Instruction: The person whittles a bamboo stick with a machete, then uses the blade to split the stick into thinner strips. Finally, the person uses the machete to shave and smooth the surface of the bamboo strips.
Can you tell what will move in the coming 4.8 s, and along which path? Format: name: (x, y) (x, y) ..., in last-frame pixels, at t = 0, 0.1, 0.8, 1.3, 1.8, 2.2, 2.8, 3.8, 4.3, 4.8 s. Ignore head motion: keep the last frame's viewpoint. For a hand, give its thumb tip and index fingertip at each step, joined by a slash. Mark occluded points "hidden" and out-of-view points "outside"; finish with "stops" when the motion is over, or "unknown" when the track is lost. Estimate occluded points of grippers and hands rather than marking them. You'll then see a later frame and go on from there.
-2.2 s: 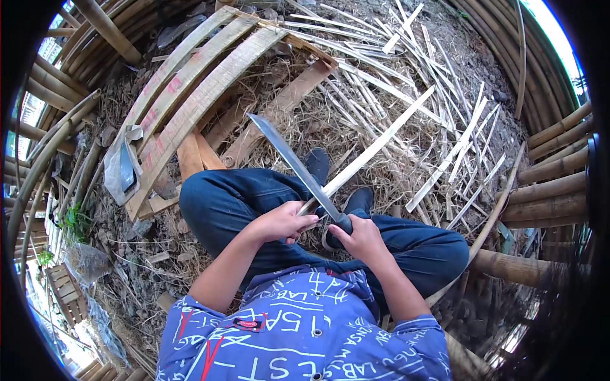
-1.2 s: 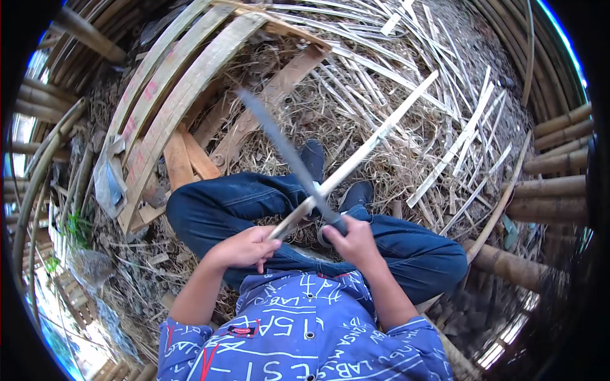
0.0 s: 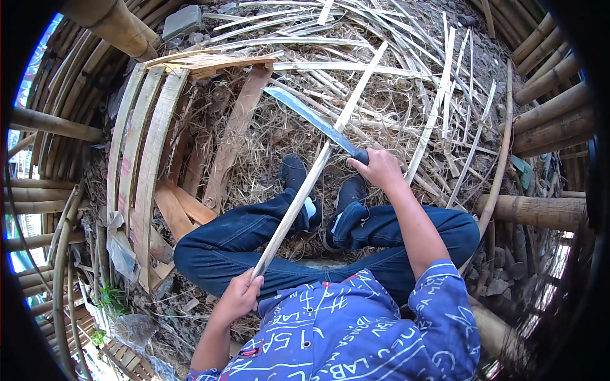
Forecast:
machete with dark handle: (319, 122) (318, 124) (382, 102) (306, 137) (333, 118) (311, 133) (328, 112) (343, 102) (412, 93) (423, 88)
long pale bamboo strip: (323, 156) (322, 157) (319, 173) (321, 164) (322, 161) (320, 160) (317, 164) (289, 189) (278, 215) (281, 207)
left hand: (261, 274)/(261, 283) (259, 274)/(260, 284) (244, 301)/(247, 311) (254, 287)/(253, 292) (248, 286)/(242, 290) (246, 284)/(240, 289) (245, 289)/(238, 292) (193, 317)/(190, 317) (184, 340)/(181, 340) (208, 331)/(198, 336)
right hand: (349, 159)/(369, 159) (348, 165)/(366, 165) (395, 132)/(404, 142) (339, 176)/(355, 180) (360, 156)/(373, 164) (347, 166)/(367, 166) (356, 146)/(373, 150) (368, 128)/(386, 128) (419, 119)/(430, 134) (439, 120)/(452, 132)

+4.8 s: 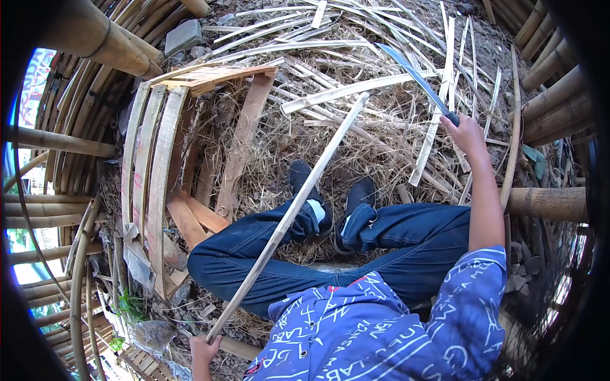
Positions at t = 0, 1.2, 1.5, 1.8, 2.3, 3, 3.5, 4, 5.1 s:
machete with dark handle: (422, 83) (301, 167) (253, 201) (258, 208) (304, 130) (346, 94) (280, 175) (305, 138) (340, 110)
long pale bamboo strip: (292, 212) (293, 147) (293, 151) (298, 157) (293, 171) (304, 197) (301, 186) (299, 191) (315, 202)
left hand: (221, 335)/(212, 339) (276, 264)/(263, 265) (275, 262)/(264, 265) (276, 274)/(271, 279) (267, 299)/(263, 302) (259, 332)/(257, 332) (251, 309)/(247, 317) (248, 318)/(243, 324) (235, 328)/(233, 332)
right hand: (441, 114)/(457, 126) (318, 225)/(324, 236) (295, 241)/(313, 240) (306, 233)/(328, 220) (339, 155)/(360, 149) (365, 120)/(373, 121) (323, 194)/(343, 188) (336, 163)/(352, 160) (376, 139)/(394, 134)

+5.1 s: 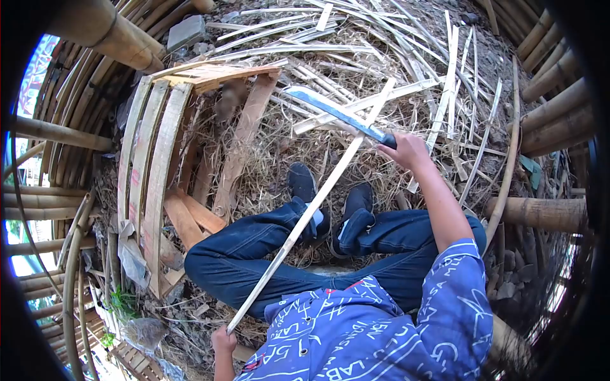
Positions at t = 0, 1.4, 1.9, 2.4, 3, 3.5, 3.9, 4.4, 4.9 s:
machete with dark handle: (343, 115) (351, 121) (371, 117) (390, 113) (391, 112) (404, 107) (410, 114) (416, 104) (464, 99)
long pale bamboo strip: (314, 205) (312, 206) (321, 214) (323, 225) (324, 221) (328, 218) (327, 219) (335, 225) (335, 217)
left hand: (230, 329)/(228, 333) (230, 332)/(228, 335) (226, 329)/(224, 331) (218, 334)/(216, 335) (221, 332)/(219, 334) (223, 330)/(221, 331) stops
right hand: (378, 146)/(396, 141) (390, 153)/(410, 149) (403, 154)/(420, 152) (422, 146)/(438, 145) (421, 143)/(437, 142) (429, 140)/(443, 144) (438, 146)/(452, 148) (440, 136)/(452, 140) (472, 128)/(480, 137)

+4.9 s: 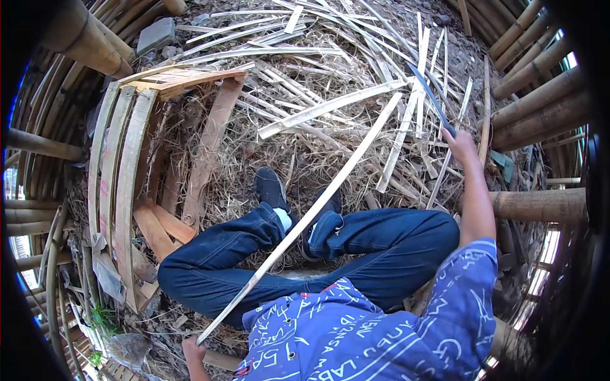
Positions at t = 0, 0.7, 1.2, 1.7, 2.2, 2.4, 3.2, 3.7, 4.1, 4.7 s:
machete with dark handle: (433, 99) (444, 114) (383, 102) (237, 203) (217, 237) (248, 172) (216, 243) (222, 210) (234, 184) (262, 141)
long pale bamboo strip: (305, 220) (266, 172) (273, 161) (275, 160) (277, 166) (272, 175) (266, 173) (259, 179) (258, 178) (252, 183)
left hand: (200, 338)/(199, 339) (230, 292)/(237, 309) (253, 274)/(253, 278) (261, 276)/(261, 275) (267, 282)/(268, 286) (258, 291)/(260, 297) (260, 279)/(263, 282) (252, 282)/(254, 285) (248, 285)/(250, 289) (241, 299)/(242, 300)
right hand: (441, 127)/(450, 135) (439, 135)/(443, 157) (413, 147)/(423, 157) (281, 249)/(292, 246) (271, 272)/(289, 258) (293, 213)/(316, 205) (276, 263)/(301, 247) (283, 235)/(304, 222) (292, 209)/(313, 197) (304, 168)/(322, 165)

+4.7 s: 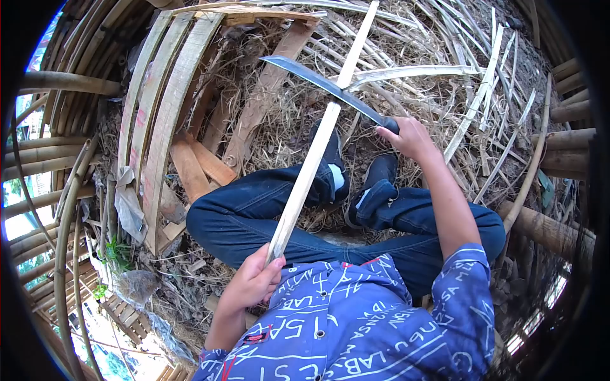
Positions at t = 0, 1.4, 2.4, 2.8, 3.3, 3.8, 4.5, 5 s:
machete with dark handle: (335, 90) (334, 80) (319, 98) (325, 93) (333, 102) (341, 114) (329, 118) (354, 107)
long pale bamboo strip: (324, 130) (319, 129) (315, 131) (316, 137) (319, 149) (325, 152) (325, 151) (329, 155)
left hand: (283, 258)/(284, 260) (263, 279)/(267, 268) (256, 260)/(248, 269) (258, 269)/(246, 278) (254, 275)/(240, 283) stops
right hand: (376, 127)/(393, 129) (373, 119)/(390, 123) (358, 137)/(378, 138) (368, 121)/(388, 119) (373, 130)/(393, 128) (388, 139)/(408, 134) (375, 151)/(395, 148) (394, 140)/(411, 137)

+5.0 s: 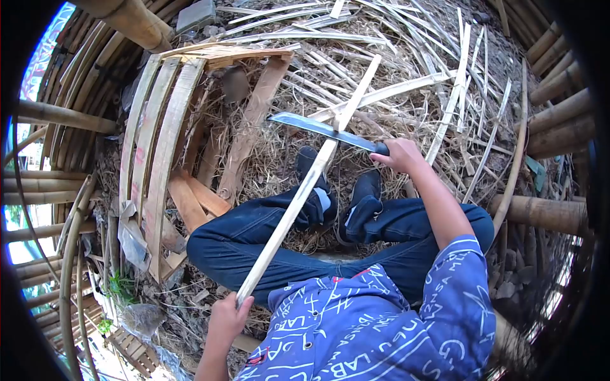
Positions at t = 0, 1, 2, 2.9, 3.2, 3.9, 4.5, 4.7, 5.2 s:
machete with dark handle: (330, 131) (330, 121) (332, 116) (384, 101) (416, 89) (414, 96) (361, 129) (410, 87) (337, 122)
long pale bamboo strip: (311, 178) (315, 177) (301, 161) (317, 159) (348, 177) (338, 169) (341, 173) (341, 176) (311, 178)
left hand: (251, 296)/(238, 303) (247, 295)/(232, 302) (235, 294)/(223, 301) (236, 288)/(221, 295) (245, 298)/(227, 304) (224, 290)/(207, 295) (225, 288)/(207, 293) (222, 296)/(206, 301) (215, 308)/(201, 304)
right hand: (370, 156)/(387, 151) (367, 149)/(382, 147) (379, 146)/(389, 139) (420, 135)/(429, 132) (445, 123)/(452, 124) (442, 138)/(456, 139) (410, 166)/(425, 157) (442, 128)/(457, 131) (388, 168)/(409, 160)

